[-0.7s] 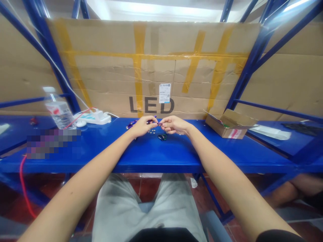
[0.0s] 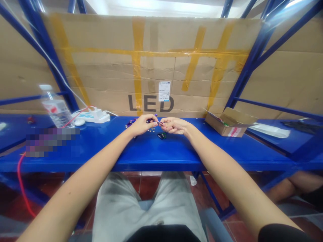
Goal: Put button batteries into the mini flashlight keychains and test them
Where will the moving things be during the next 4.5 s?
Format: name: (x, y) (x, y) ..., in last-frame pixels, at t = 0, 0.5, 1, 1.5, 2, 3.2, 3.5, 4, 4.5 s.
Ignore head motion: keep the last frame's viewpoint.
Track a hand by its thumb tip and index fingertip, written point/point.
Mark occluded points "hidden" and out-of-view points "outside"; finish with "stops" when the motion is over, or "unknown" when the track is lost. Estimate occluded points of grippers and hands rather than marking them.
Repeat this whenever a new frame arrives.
purple mini flashlight body: (152, 121) (152, 121) (150, 121) (150, 121) (152, 119) hidden hidden (128, 134) (127, 134)
purple carabiner end cap: (160, 124) (159, 124) (161, 132) (161, 135) stops
left hand: (159, 124)/(157, 123) (156, 123)/(155, 123) (152, 126)/(154, 127) (153, 126)/(154, 127) (157, 124)/(156, 123) (132, 120)/(130, 118) (129, 132)/(131, 131) (140, 133)/(134, 132) (140, 132)/(134, 132)
right hand: (163, 130)/(161, 124) (161, 127)/(162, 124) (161, 130)/(162, 132) (164, 132)/(161, 131) (157, 125)/(158, 126) (167, 125)/(170, 128) stops

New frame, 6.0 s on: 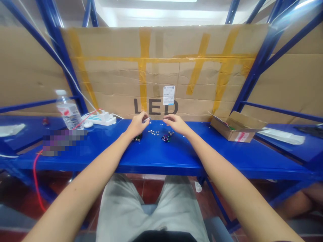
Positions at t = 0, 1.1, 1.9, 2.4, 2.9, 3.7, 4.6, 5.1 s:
silver mini flashlight body: (147, 119) (160, 124) (164, 124) (165, 125) (164, 125) (164, 125) (158, 125) (157, 125)
left hand: (149, 120)/(149, 119) (159, 126)/(158, 131) (150, 127)/(151, 129) (148, 132)/(150, 134) (146, 131)/(148, 133) (155, 127)/(153, 127) (159, 128)/(160, 126) (157, 127)/(159, 126)
right hand: (164, 121)/(163, 120) (162, 125)/(163, 127) (164, 126)/(163, 126) (163, 127)/(163, 127) (163, 127)/(163, 127) (162, 126)/(163, 128) (162, 123)/(163, 120) (161, 124)/(160, 120)

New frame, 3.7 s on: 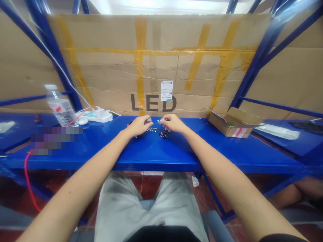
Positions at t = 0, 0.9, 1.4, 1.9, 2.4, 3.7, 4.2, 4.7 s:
silver mini flashlight body: (162, 121) (156, 122) stops
silver carabiner end cap: (166, 120) (161, 119) (160, 119) stops
left hand: (153, 124)/(151, 124) (157, 124)/(158, 123) (155, 123)/(157, 122) (155, 124)/(156, 124) (156, 123)/(156, 122) (157, 122)/(156, 124) stops
right hand: (160, 123)/(161, 125) (160, 119)/(161, 116) (158, 120)/(158, 116) (159, 121)/(158, 119) (157, 126)/(156, 122) (160, 119)/(156, 118) (160, 119)/(157, 117) (159, 122)/(154, 119)

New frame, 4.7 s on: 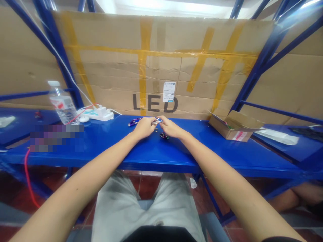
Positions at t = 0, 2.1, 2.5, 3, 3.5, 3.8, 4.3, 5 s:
silver mini flashlight body: (155, 122) (150, 119) (152, 119) (155, 122) (147, 116) (137, 114) (128, 131) (132, 133)
silver carabiner end cap: (159, 120) (170, 134) stops
left hand: (157, 122)/(157, 125) (155, 121)/(154, 125) (155, 120)/(157, 120) (160, 124)/(159, 124) (150, 113)/(150, 115) (141, 115)/(141, 117) (129, 130)/(130, 129) (133, 121)/(133, 121)
right hand: (160, 122)/(155, 119) (171, 134)/(171, 134) (168, 131)/(170, 133) (161, 124)/(160, 125) (172, 123)/(171, 124) stops

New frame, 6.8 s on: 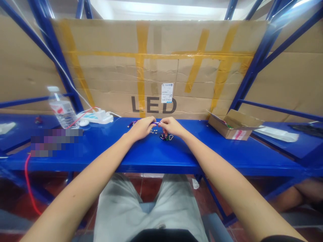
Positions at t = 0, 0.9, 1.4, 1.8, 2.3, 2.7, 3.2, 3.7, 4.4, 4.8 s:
purple mini flashlight body: (156, 123) (161, 124) (162, 124) (162, 124) (163, 124) (162, 121) (157, 120) stops
left hand: (155, 124)/(156, 124) (148, 125)/(151, 126) (152, 126)/(153, 129) (150, 124)/(153, 128) (148, 123)/(152, 124) (161, 124)/(160, 122) (159, 121)/(159, 122) (160, 120)/(160, 120) (162, 124)/(162, 125) (163, 125)/(163, 125)
right hand: (159, 124)/(161, 129) (161, 124)/(163, 130) (161, 125)/(163, 130) (162, 125)/(163, 130) (162, 125)/(164, 129) (161, 121)/(164, 124) (161, 121)/(163, 119) (165, 119)/(164, 120) (162, 127)/(164, 126) (164, 128)/(166, 128)

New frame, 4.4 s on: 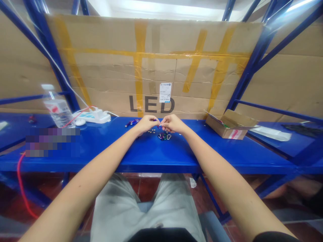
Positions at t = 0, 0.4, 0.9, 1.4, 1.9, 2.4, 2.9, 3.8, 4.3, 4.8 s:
purple mini flashlight body: (153, 120) (155, 120) (157, 121) (156, 119) (162, 123) (141, 114) (125, 133) (126, 134) hidden hidden
purple carabiner end cap: (160, 126) (162, 126) (164, 127) (168, 121) (171, 122) (166, 131) (165, 136) stops
purple mini flashlight keychain: hidden hidden (128, 124) (128, 124) (128, 124) hidden hidden (125, 124) (152, 112) (156, 121)
left hand: (160, 123)/(160, 124) (161, 125)/(161, 124) (163, 123)/(162, 124) (159, 122)/(162, 121) (165, 127)/(164, 128) (145, 118)/(146, 115) (130, 133)/(128, 132) (128, 125)/(126, 122) (147, 113)/(150, 112) (152, 119)/(154, 121)
right hand: (160, 127)/(162, 126) (162, 128)/(164, 128) (164, 128)/(166, 127) (169, 121)/(170, 122) (170, 121)/(171, 121) (168, 134)/(167, 133) (163, 128)/(167, 130) (164, 125)/(165, 128) (157, 117)/(157, 111) (158, 122)/(159, 126)

